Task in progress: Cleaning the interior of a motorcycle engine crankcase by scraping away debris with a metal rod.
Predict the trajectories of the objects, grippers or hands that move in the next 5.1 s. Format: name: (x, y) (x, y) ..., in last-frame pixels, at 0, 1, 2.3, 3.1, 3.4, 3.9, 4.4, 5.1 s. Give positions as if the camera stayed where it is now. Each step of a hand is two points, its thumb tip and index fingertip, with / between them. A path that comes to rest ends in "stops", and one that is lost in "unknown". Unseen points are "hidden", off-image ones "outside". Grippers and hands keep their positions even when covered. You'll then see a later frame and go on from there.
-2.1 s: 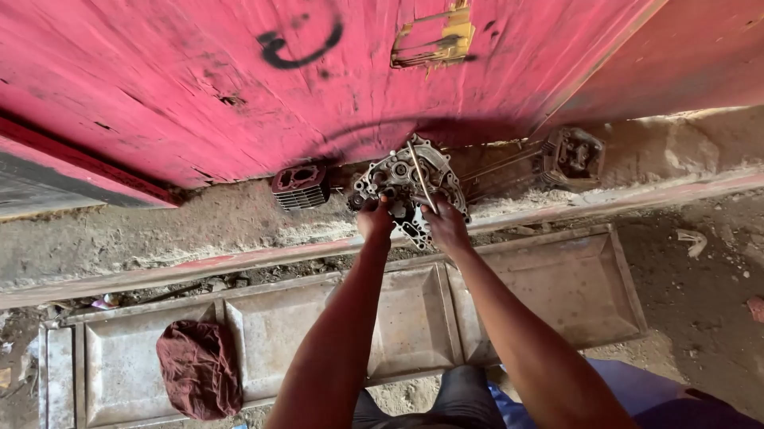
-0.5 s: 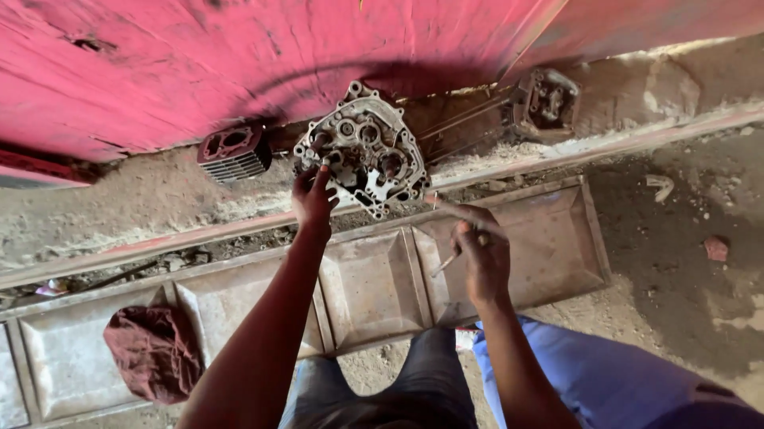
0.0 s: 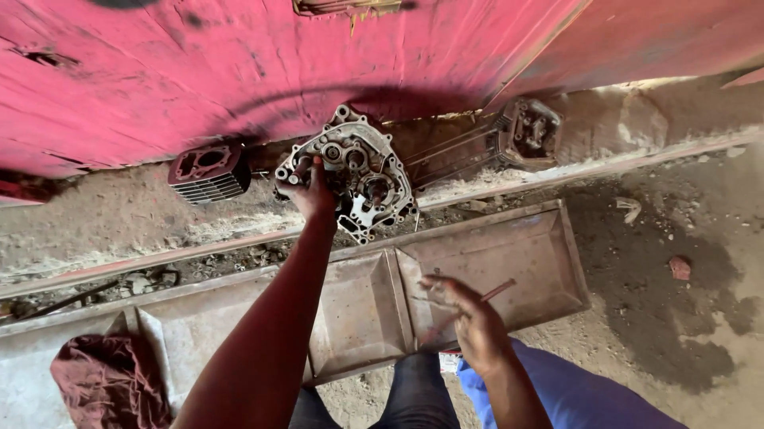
metal T-handle socket wrench: (460, 304) (415, 301) (400, 313) (346, 291) (333, 288) (334, 298) (333, 274) (327, 282)
left hand: (319, 159)/(272, 177) (316, 155)/(325, 163) (322, 167)/(266, 163) (328, 184)/(290, 183) (325, 185)/(285, 183) (325, 179)/(292, 182) (201, 284)/(249, 234) (248, 318)/(292, 285)
right hand: (445, 309)/(424, 283) (436, 323)/(425, 304) (455, 385)/(439, 339) (356, 364)/(347, 317) (329, 340)/(332, 300) (352, 364)/(324, 345) (375, 327)/(332, 310) (334, 347)/(330, 329)

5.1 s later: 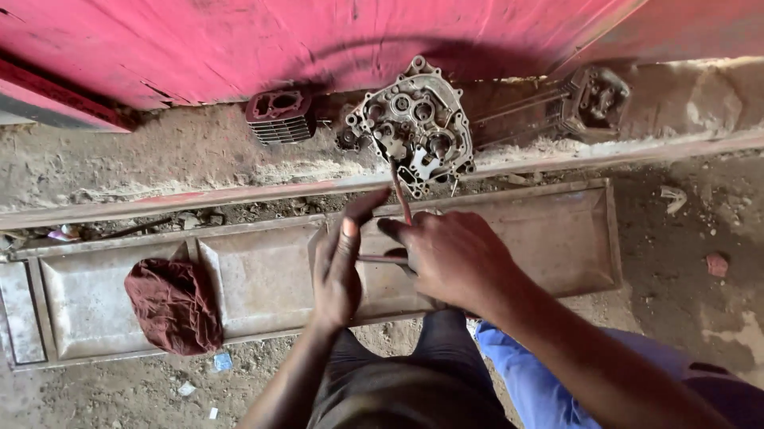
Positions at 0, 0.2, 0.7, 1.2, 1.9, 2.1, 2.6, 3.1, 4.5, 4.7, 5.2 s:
metal T-handle socket wrench: (402, 203) (407, 209) (418, 229) (417, 230) (416, 227) (415, 226) (416, 221) (414, 224) (423, 223) (422, 222) (450, 234)
left hand: (357, 209)/(388, 191) (347, 162)/(337, 131) (405, 154)/(429, 124) (386, 124)/(422, 85) (410, 131)/(405, 88) (401, 132)/(405, 90) (409, 128)/(419, 106) (397, 128)/(409, 112) (397, 128)/(400, 110) (396, 127)/(393, 121) (371, 221)/(371, 222)
right hand: (406, 257)/(400, 244) (406, 267)/(405, 239) (423, 288)/(412, 264) (419, 295)/(409, 270) (412, 298)/(405, 271) (410, 296)/(405, 272) (415, 285)/(409, 266) (412, 293)/(403, 269) (422, 284)/(413, 264) (429, 277)/(412, 263) (482, 276)/(467, 279)

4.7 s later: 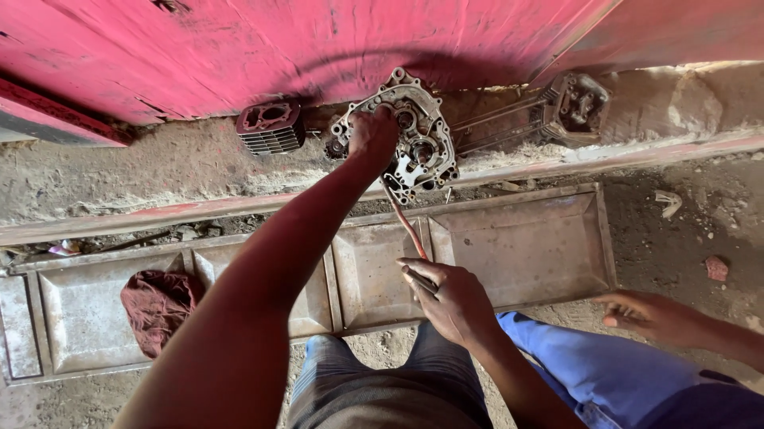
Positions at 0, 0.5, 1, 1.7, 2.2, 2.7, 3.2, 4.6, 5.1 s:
metal T-handle socket wrench: (403, 220) (433, 233) (434, 229) (401, 225) (394, 214) (406, 222) (418, 216) (543, 260) (468, 242)
left hand: (384, 134)/(382, 129) (360, 225)/(360, 226) (362, 204)/(364, 207) (353, 226)/(353, 227) (383, 88)/(377, 94) (379, 97)/(374, 116) (364, 100)/(367, 97) (386, 199)/(381, 193) (440, 282)/(432, 239)
right hand: (411, 274)/(395, 261) (465, 273)/(452, 278) (469, 278)/(453, 275) (426, 264)/(400, 276) (416, 258)/(394, 273) (436, 262)/(421, 281) (462, 246)/(450, 258) (585, 282)/(567, 275) (609, 266)/(616, 268)

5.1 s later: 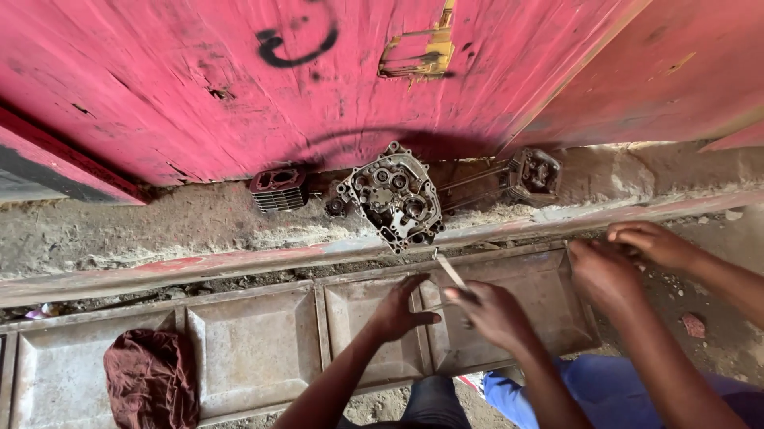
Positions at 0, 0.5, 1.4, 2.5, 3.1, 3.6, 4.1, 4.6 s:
metal T-handle socket wrench: (457, 281) (338, 275) (308, 192) (325, 150) (324, 148) (319, 150) (322, 159) (328, 168)
left hand: (435, 313)/(426, 275) (323, 246)/(343, 248) (254, 143)/(275, 143) (310, 96)/(315, 102) (314, 109)/(312, 118) (312, 111)/(307, 118) (311, 119)/(313, 132) (320, 133)/(322, 143)
right hand: (581, 296)/(588, 297) (417, 277)/(412, 269) (416, 288)/(415, 266) (460, 308)/(457, 299) (448, 313)/(448, 303) (450, 317)/(449, 307) (446, 317)/(445, 308) (440, 326)/(439, 316)

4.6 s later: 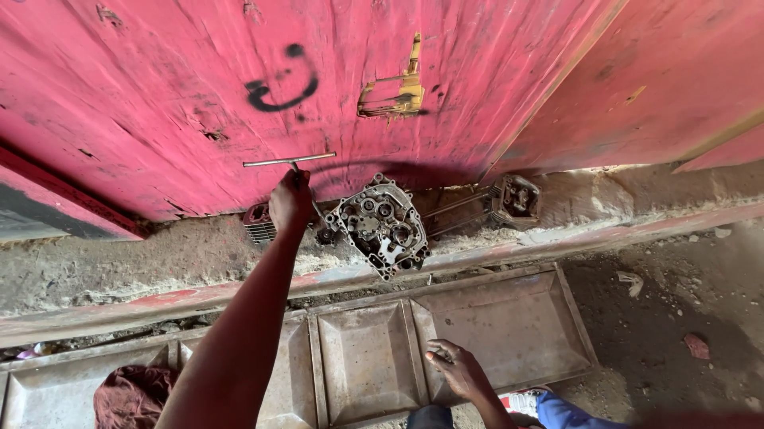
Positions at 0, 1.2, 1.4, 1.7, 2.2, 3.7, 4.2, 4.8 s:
metal T-handle socket wrench: (313, 204) (282, 183) (341, 229) (384, 270) (513, 304) (397, 248) (402, 275) (414, 279)
left hand: (305, 172)/(307, 181) (268, 145)/(280, 150) (323, 188)/(336, 194) (377, 243)/(390, 249) (362, 254)/(369, 253) (332, 186)/(336, 196) (332, 186)/(336, 197) (348, 242)/(340, 238)
right hand: (427, 355)/(426, 345) (432, 336)/(428, 322) (412, 309)/(408, 289) (400, 324)/(397, 307) (493, 331)/(474, 331) (411, 295)/(398, 302) (420, 322)/(409, 329) (447, 331)/(442, 347)

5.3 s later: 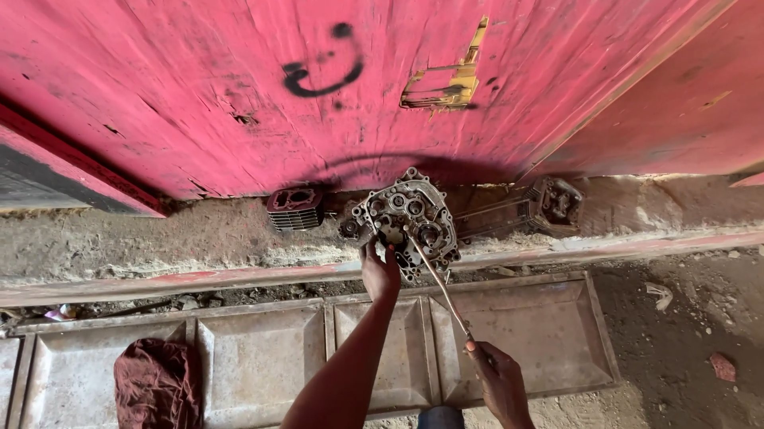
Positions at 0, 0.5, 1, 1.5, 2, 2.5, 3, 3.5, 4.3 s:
metal T-handle socket wrench: (438, 284) (439, 283) (440, 275) (416, 270) (412, 268) (408, 265) (432, 259) (419, 265) (418, 268)
left hand: (387, 245)/(374, 233) (391, 242)/(379, 233) (407, 235)/(380, 234) (403, 235)/(383, 236) stops
right hand: (470, 344)/(461, 354) (471, 347)/(461, 356) (478, 332)/(469, 337) (465, 313)/(459, 318) (460, 302)/(453, 302) (456, 301)/(449, 295) (470, 307)/(462, 313) (450, 313)/(441, 319) (446, 316)/(436, 323)

